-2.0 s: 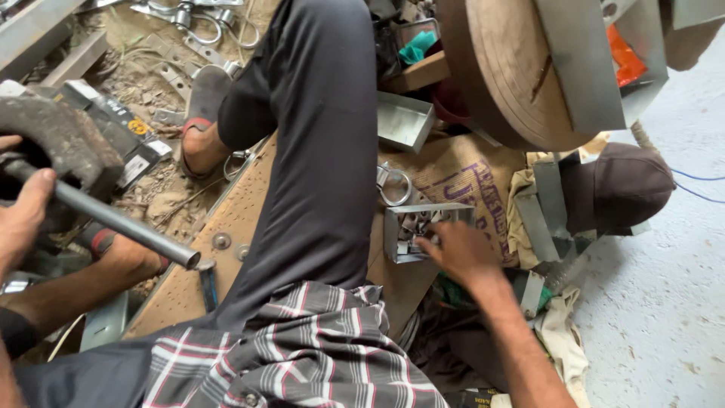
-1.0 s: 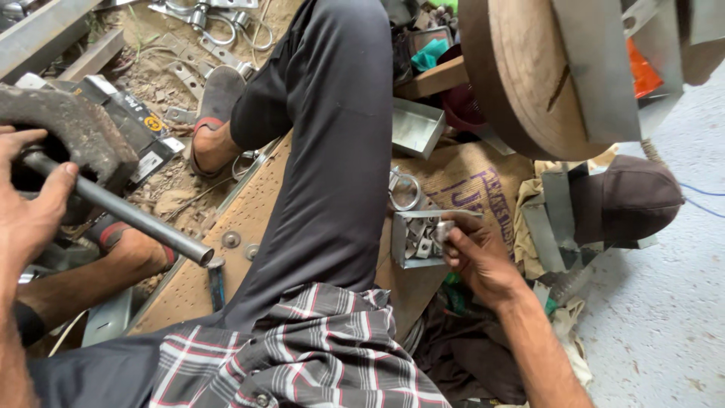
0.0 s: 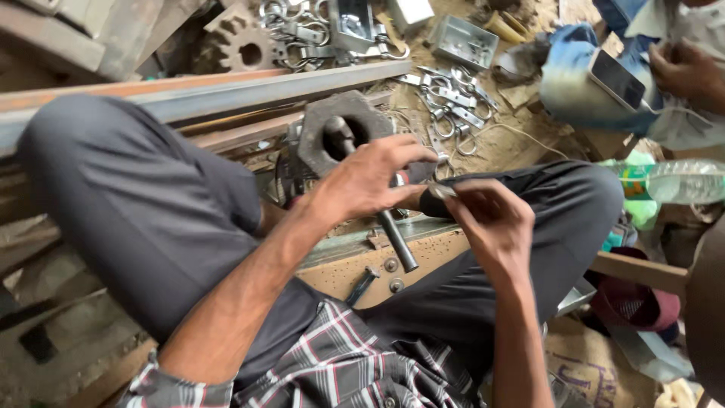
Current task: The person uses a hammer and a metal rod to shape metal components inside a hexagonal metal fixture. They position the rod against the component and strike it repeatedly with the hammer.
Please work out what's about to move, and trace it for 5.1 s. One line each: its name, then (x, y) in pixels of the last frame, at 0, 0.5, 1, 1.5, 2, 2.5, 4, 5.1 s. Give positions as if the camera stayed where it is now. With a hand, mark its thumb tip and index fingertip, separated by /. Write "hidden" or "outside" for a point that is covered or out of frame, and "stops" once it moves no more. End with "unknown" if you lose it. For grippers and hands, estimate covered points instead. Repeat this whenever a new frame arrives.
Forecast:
hammer with a steel handle: (374, 195) (374, 195) (374, 195) (374, 195) (374, 195) (374, 195) (384, 175) (402, 158)
small metal plate with a hole: (442, 192) (426, 153) (434, 143) (420, 147) (421, 150) (428, 152) (347, 67) hidden
left hand: (421, 191)/(431, 161) (423, 157)/(424, 140) (428, 161)/(432, 140) (422, 157)/(429, 140) (425, 158)/(431, 143) (422, 156)/(432, 140) (348, 75)/(356, 55) (353, 161)/(357, 155)
right hand: (454, 206)/(462, 192) (437, 160)/(433, 143) (443, 155)/(437, 142) (451, 152)/(436, 145) (445, 155)/(435, 153) (442, 157)/(433, 153) (370, 191)/(382, 154) (393, 176)/(400, 133)

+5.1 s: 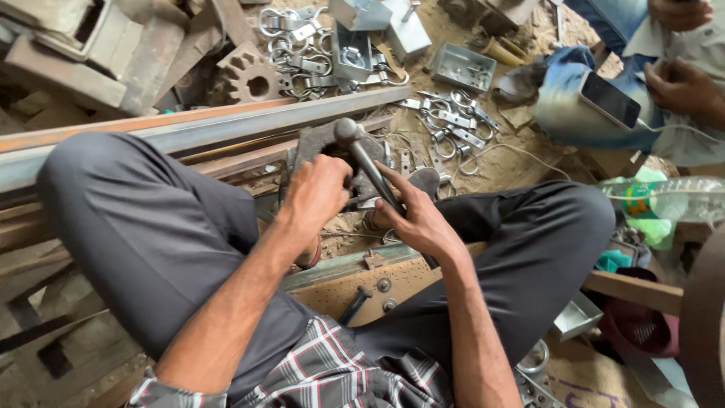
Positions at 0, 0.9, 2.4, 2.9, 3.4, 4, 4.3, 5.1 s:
hammer with a steel handle: (379, 184) (383, 187) (381, 188) (381, 188) (382, 186) (500, 170) (415, 197) (470, 185)
short dark metal rod (chisel): (355, 306) (349, 266) (353, 163) (355, 162) (352, 165) (354, 167) (353, 170) (354, 162)
left hand: (337, 188)/(341, 181) (348, 270)/(341, 259) (363, 173)/(348, 143) (364, 173)/(350, 142) (361, 176)/(353, 155) (363, 178)/(356, 167) (363, 178)/(356, 163) (366, 182)/(359, 169)
right hand: (372, 203)/(376, 159) (376, 207)/(378, 166) (374, 206)/(375, 164) (374, 205)/(375, 163) (378, 196)/(387, 195) (463, 216)/(448, 224) (419, 227)/(417, 237) (446, 232)/(435, 242)

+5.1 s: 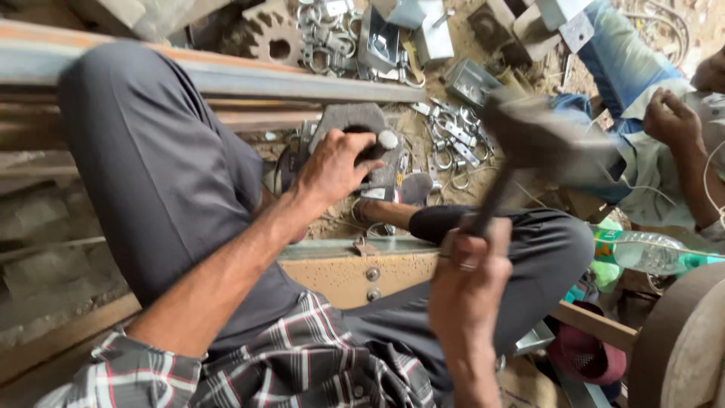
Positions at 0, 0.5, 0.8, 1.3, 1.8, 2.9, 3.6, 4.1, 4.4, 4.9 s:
hammer with a steel handle: (498, 190) (515, 181) (439, 197) (406, 198) (407, 190) (388, 223) (397, 226) (512, 224) (387, 206) (404, 225)
short dark metal rod (chisel): (377, 148) (371, 152) (372, 161) (360, 154) (363, 153) (344, 160) (349, 160) (360, 166) (349, 164) (359, 176)
left hand: (381, 171)/(376, 156) (379, 173)/(374, 155) (380, 175)/(373, 155) (380, 173)/(374, 153) (374, 175)/(368, 158) (357, 168)/(350, 151) (359, 171)/(354, 151) (365, 178)/(360, 158) stops
right hand: (467, 230)/(449, 239) (468, 233)/(457, 237) (434, 221)/(430, 228) (410, 226)/(411, 234) (411, 217)/(419, 215) (396, 227)/(382, 243) (400, 231)/(386, 246) (482, 242)/(455, 244) (389, 230)/(390, 240) (415, 244)/(421, 246)

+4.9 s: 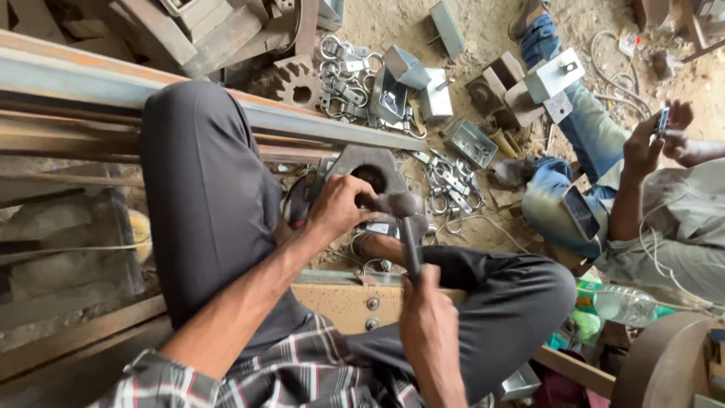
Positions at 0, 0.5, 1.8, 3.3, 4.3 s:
hammer with a steel handle: (410, 249) (626, 346) (406, 249) stops
short dark metal rod (chisel): (369, 203) (370, 197) (360, 187) (364, 267) (332, 293)
left hand: (377, 205)/(372, 188) (373, 204)/(369, 187) (370, 192)/(361, 182) (357, 266)/(353, 259) (352, 175)/(362, 177)
right hand: (419, 267)/(423, 271) (515, 316)/(489, 301) (406, 262)/(394, 276) (410, 256)/(395, 267) (405, 255)/(392, 267)

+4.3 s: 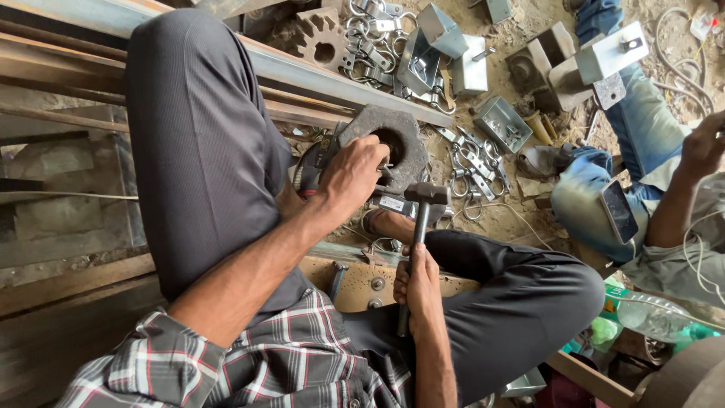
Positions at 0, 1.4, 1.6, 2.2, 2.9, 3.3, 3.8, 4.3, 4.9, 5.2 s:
hammer with a steel handle: (418, 240) (402, 216) (420, 203) (430, 201) (420, 212) (551, 207) (469, 178) (406, 208) (402, 213) (448, 196)
left hand: (368, 152)/(378, 155) (373, 196)/(377, 165) stops
right hand: (417, 245)/(402, 256) (398, 231)/(405, 239) (419, 228)/(418, 244) (427, 219)/(425, 235) (416, 225)/(410, 241) (497, 224)/(478, 224) (450, 218)/(439, 234) (404, 231)/(407, 240) (408, 230)/(413, 232) (439, 226)/(437, 240)

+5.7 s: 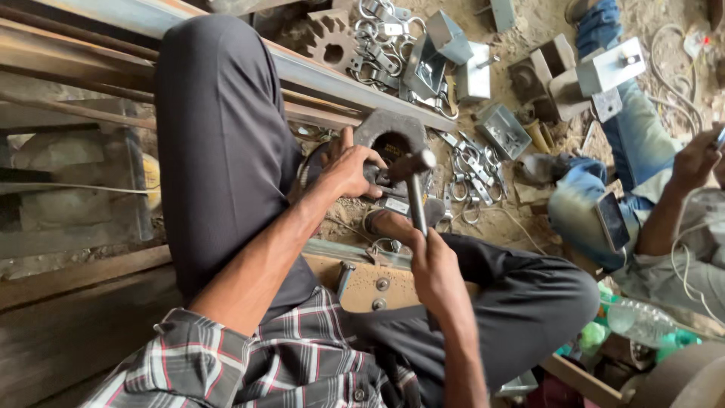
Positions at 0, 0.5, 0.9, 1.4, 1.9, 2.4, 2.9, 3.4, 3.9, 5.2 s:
hammer with a steel handle: (418, 215) (422, 219) (423, 221) (430, 225) (459, 231) (447, 224) (442, 207) (441, 206) (436, 212) (453, 118)
small metal plate with a hole: (382, 175) (382, 178) (382, 178) (383, 176) (387, 176) (387, 179) (390, 179) (391, 181) (389, 143) (388, 137)
left hand: (382, 202)/(385, 171) (375, 205)/(379, 174) (372, 205)/(377, 169) (374, 200)/(379, 169) (376, 200)/(377, 171) (376, 200)/(379, 172) (380, 203)/(382, 172) (376, 206)/(385, 174) (406, 148)/(404, 138) (382, 154)/(390, 130)
right hand: (413, 236)/(412, 239) (420, 233)/(418, 242) (420, 233)/(417, 242) (428, 233)/(416, 248) (455, 239)/(436, 256) (446, 230)/(430, 243) (437, 219)/(428, 230) (436, 218)/(426, 226) (432, 222)/(427, 220) (445, 143)/(459, 101)

